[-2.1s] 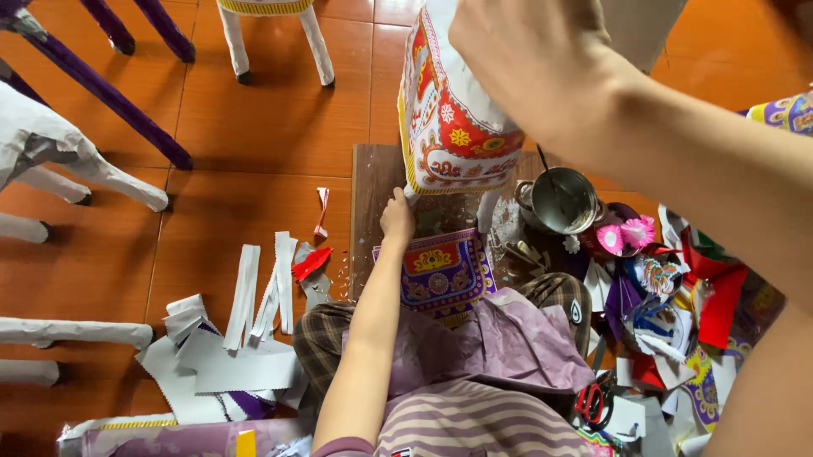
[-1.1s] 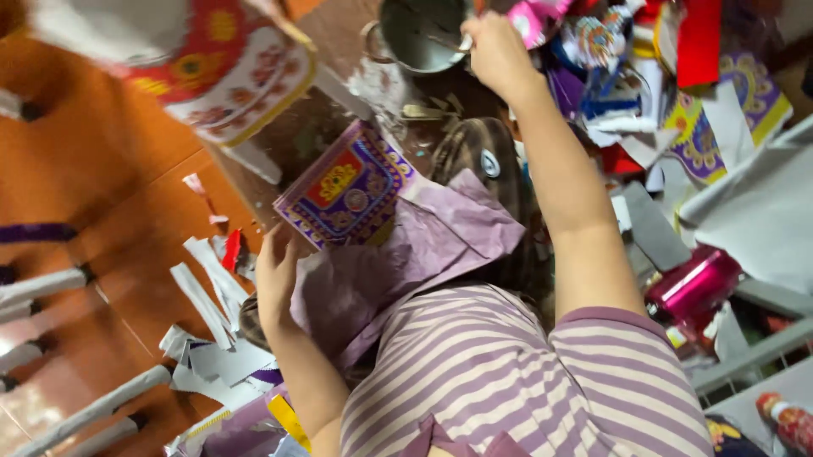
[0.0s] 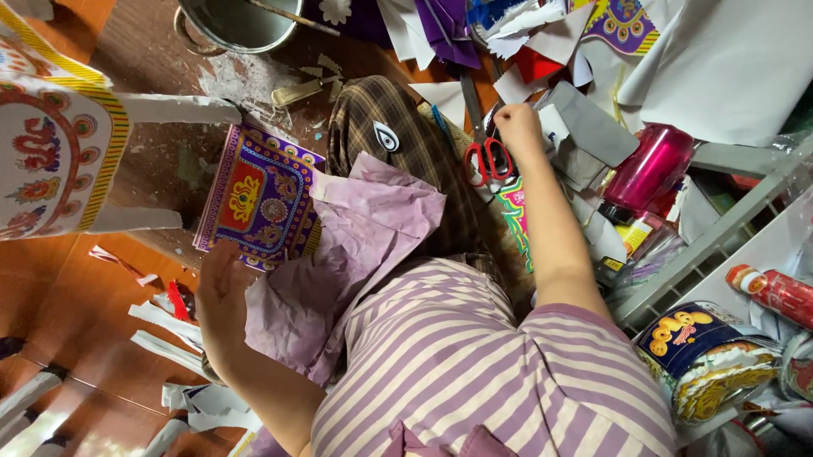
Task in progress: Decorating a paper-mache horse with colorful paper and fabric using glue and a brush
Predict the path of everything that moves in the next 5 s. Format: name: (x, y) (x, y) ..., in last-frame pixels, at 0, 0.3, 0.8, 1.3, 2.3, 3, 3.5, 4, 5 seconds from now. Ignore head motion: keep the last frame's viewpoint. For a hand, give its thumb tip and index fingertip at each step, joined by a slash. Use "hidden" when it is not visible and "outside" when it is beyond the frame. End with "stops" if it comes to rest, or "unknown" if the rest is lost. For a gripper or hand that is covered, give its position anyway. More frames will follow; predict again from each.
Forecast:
blue zigzag-edged paper strip: hidden hidden (507, 93) (334, 208) (179, 240) outside outside outside outside
left hand: (239, 262)/(229, 243) (244, 261)/(230, 239) (248, 266)/(233, 242) (350, 259)/(327, 236) (119, 332)/(114, 312) outside outside outside outside
right hand: (498, 118)/(494, 120) (481, 128)/(483, 126) (499, 122)/(509, 124) (329, 243)/(343, 232) (178, 263)/(141, 271) outside unknown

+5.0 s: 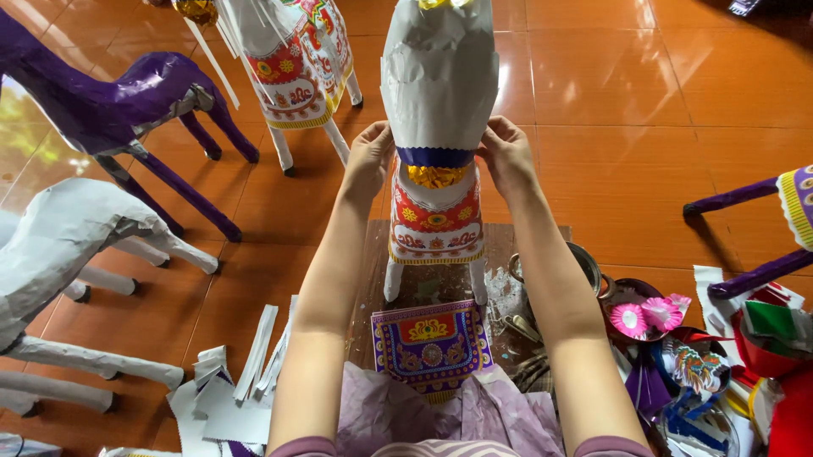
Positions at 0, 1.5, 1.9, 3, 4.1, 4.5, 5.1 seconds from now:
blue zigzag-edged paper strip: (436, 157) (403, 152) (397, 151) (392, 139) stops
left hand: (394, 119)/(395, 125) (366, 148)/(377, 125) (378, 150)/(386, 127) (330, 189)/(357, 186) (264, 303)/(259, 300) (260, 309)/(254, 302) (265, 304)/(255, 306)
right hand: (475, 121)/(476, 124) (477, 149)/(454, 175) (456, 159)/(436, 134) (502, 207)/(511, 186) (453, 313)/(452, 305) (449, 317)/(447, 310) (442, 324)/(440, 316)

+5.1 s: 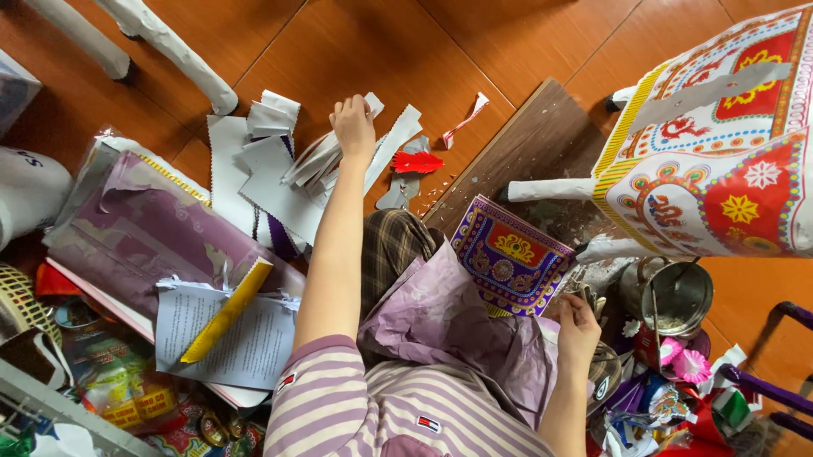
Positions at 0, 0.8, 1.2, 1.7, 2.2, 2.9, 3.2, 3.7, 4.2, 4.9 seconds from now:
white fringed paper tassel: (323, 155) (563, 239) (617, 308) (618, 264) (640, 270) (717, 315) (658, 310) (671, 307) outside outside
white fringed paper tassel: (323, 155) (561, 236) (551, 255) (524, 249) (547, 262) (573, 291) (575, 289) (608, 286) outside outside
left hand: (375, 115)/(367, 112) (573, 255)/(573, 240) (578, 266)/(583, 255) (553, 266)/(558, 255) (576, 283)/(583, 268) (643, 291)/(649, 272) (640, 293)/(647, 274) (674, 294)/(682, 267) outside outside
right hand: (563, 302)/(566, 293) (571, 264)/(588, 255) (658, 304)/(669, 302) (635, 262)/(637, 254) (655, 274)/(662, 264) (678, 318)/(681, 306) (703, 316)/(702, 310) (720, 312)/(715, 306) outside outside

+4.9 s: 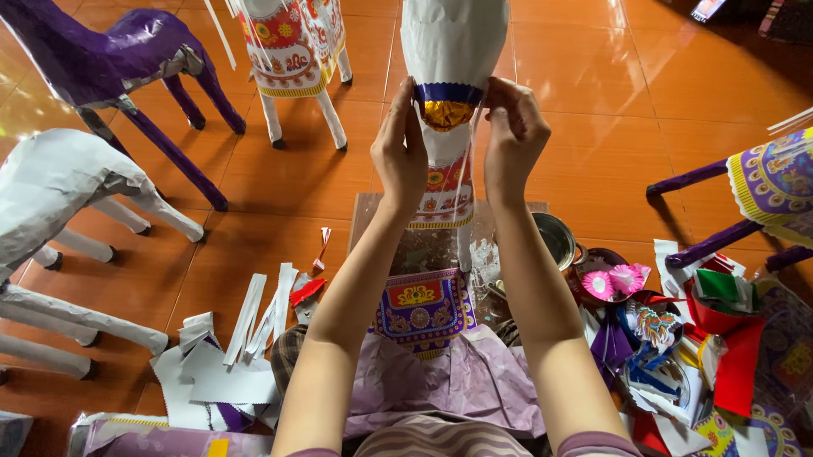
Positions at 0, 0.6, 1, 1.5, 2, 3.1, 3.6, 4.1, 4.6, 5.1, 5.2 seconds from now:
white fringed paper tassel: (413, 108) (419, 172) stops
left hand: (414, 114)/(406, 82) (405, 121)/(402, 79) (408, 124)/(414, 84) (408, 121)/(413, 85) (404, 120)/(400, 99) (412, 324)/(418, 321) (412, 321)/(418, 318) (424, 321)/(428, 315) (414, 328)/(418, 326) stops
right hand: (495, 109)/(489, 81) (498, 110)/(496, 91) (487, 118)/(481, 92) (490, 114)/(481, 93) (511, 145)/(510, 101) (611, 274)/(609, 269) (597, 263)/(604, 250) (603, 268)/(599, 261) (594, 273)/(590, 269) (592, 269)/(590, 269) (605, 261)/(604, 261)

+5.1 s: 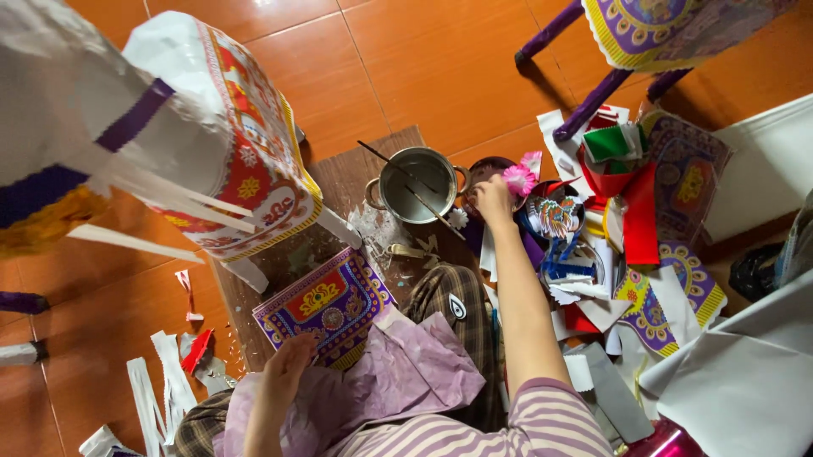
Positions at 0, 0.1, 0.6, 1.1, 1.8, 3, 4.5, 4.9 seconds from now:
small white paper flower: hidden hidden (339, 331) (364, 278) (405, 187) (320, 287) (294, 295) (203, 99)
small white paper flower: hidden hidden (338, 332) (313, 343) (305, 344) (325, 279) (297, 287) (14, 151)
left hand: (306, 351)/(312, 340) (310, 348)/(317, 336) (340, 332)/(338, 318) (311, 347)/(309, 334) (302, 348)/(300, 340) (327, 285)/(326, 275) (294, 290)/(289, 277) (46, 179)/outside
right hand: (478, 187)/(476, 187) (483, 180)/(482, 180) (338, 334)/(335, 327) (371, 285)/(361, 269) (409, 188)/(402, 186) (333, 288)/(314, 290) (305, 297)/(293, 301) (224, 129)/(197, 106)

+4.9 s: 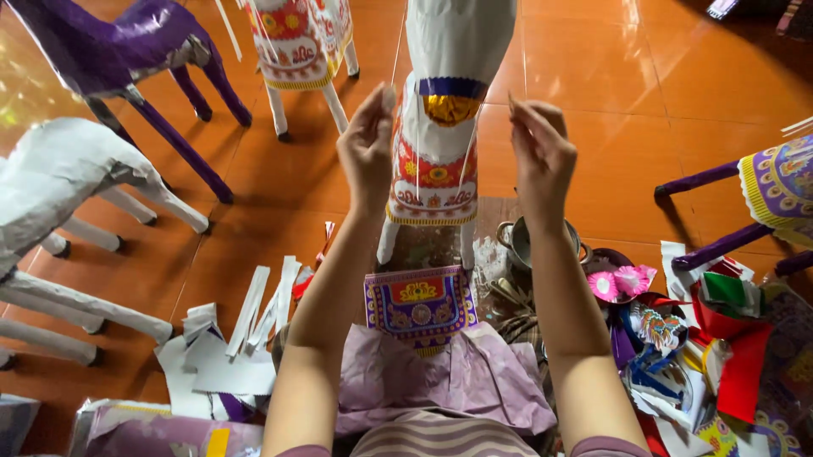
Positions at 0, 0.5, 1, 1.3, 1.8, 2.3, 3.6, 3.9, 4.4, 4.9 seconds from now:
small white paper flower: (512, 102) (484, 77) (479, 79) hidden hidden hidden hidden hidden hidden hidden
small white paper flower: (389, 94) (406, 77) (407, 76) hidden hidden hidden hidden hidden hidden hidden
long thin glue brush: hidden hidden hidden hidden hidden hidden (573, 58) (556, 87) (589, 27) outside
left hand: (389, 115)/(382, 85) (411, 108)/(401, 67) (415, 114)/(405, 67) (413, 107)/(408, 67) (397, 102)/(410, 67) unknown
right hand: (508, 123)/(508, 104) (481, 102)/(482, 67) (485, 93)/(480, 70) (484, 85)/(487, 77) (488, 63)/(486, 67) unknown

